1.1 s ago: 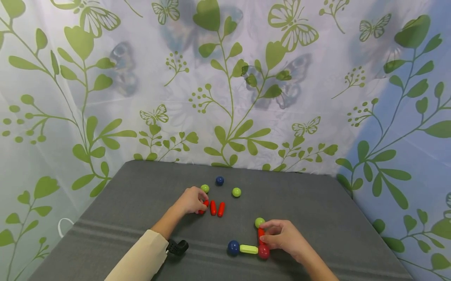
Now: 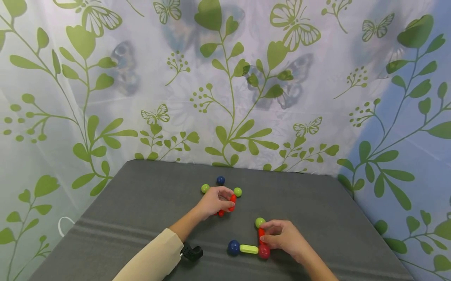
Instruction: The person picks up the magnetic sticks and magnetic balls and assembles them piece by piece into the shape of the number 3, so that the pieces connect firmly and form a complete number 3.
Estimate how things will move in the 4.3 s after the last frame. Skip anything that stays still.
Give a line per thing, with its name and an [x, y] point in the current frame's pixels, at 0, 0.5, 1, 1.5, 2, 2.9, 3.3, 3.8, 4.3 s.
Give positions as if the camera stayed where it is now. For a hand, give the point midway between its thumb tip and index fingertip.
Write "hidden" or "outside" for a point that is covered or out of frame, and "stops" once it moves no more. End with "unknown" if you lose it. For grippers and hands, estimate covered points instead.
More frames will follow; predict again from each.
red magnetic stick: [233, 203] [244, 203] [252, 203] [257, 205] [258, 208] stops
left hand: [238, 201] [249, 201] [258, 202] [262, 204] [264, 208] [263, 209] [259, 209] [248, 205] [242, 196]
right hand: [263, 236] [263, 235] [262, 234] [261, 233] [261, 233] [261, 234] [264, 230] [264, 224] [262, 222]

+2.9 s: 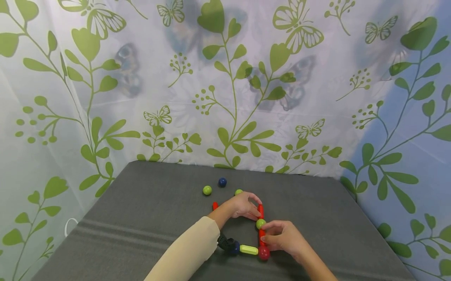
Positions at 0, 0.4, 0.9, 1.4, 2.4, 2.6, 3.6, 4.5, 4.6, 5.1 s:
green magnetic ball: [239, 192] [239, 192] [239, 192] [239, 192] [240, 194] [239, 194] [248, 197] [259, 201] stops
left hand: [265, 211] [261, 211] [250, 207] [244, 197] [244, 194] [244, 194] [253, 197] [263, 203] [263, 203] [259, 202]
right hand: [264, 236] [266, 232] [266, 226] [264, 224] stops

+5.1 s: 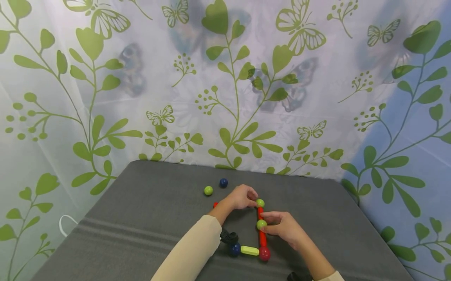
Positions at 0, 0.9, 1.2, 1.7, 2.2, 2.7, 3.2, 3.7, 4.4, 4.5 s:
red magnetic stick: [216, 205] [216, 205] [216, 205] [219, 211] [217, 212] [217, 214] [232, 204] [241, 200] [248, 201] [248, 201]
left hand: [260, 203] [233, 199] [227, 203] [220, 210] [218, 215] [219, 216] [234, 207] [245, 202] [252, 203] [252, 203]

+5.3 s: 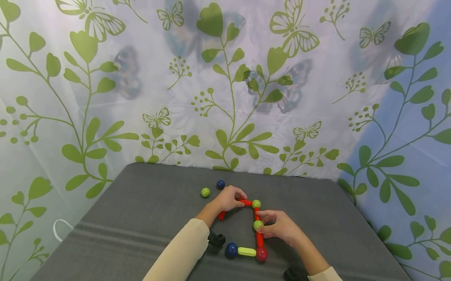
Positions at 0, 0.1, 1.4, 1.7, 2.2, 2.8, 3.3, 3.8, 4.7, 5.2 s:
green magnetic ball: [205, 192] [205, 192] [206, 192] [206, 192] [213, 196] [228, 198] [232, 201] stops
left hand: [249, 204] [249, 204] [212, 193] [211, 195] [218, 197] [232, 201] [236, 203] [235, 201] [225, 217] [224, 222]

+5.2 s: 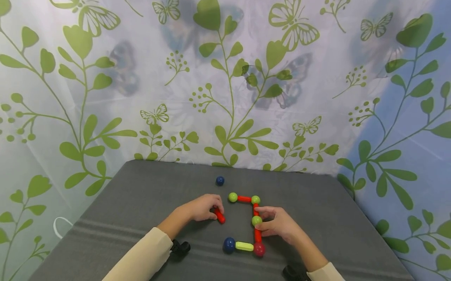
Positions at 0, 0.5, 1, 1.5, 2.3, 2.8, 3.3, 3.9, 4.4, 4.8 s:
red magnetic stick: [219, 215] [224, 214] [232, 214] [239, 213] [243, 217] stops
left hand: [223, 219] [228, 217] [236, 217] [243, 216] [245, 219] [241, 213] [227, 189] [225, 180] [226, 181] [225, 185]

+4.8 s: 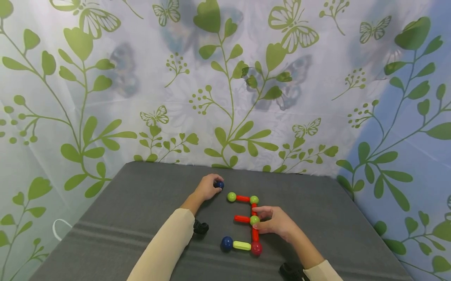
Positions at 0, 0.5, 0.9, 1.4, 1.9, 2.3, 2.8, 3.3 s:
dark blue magnetic ball: [219, 185] [219, 192] [223, 204] [226, 212] [226, 215] stops
left hand: [225, 186] [225, 194] [228, 206] [231, 214] [230, 216] stops

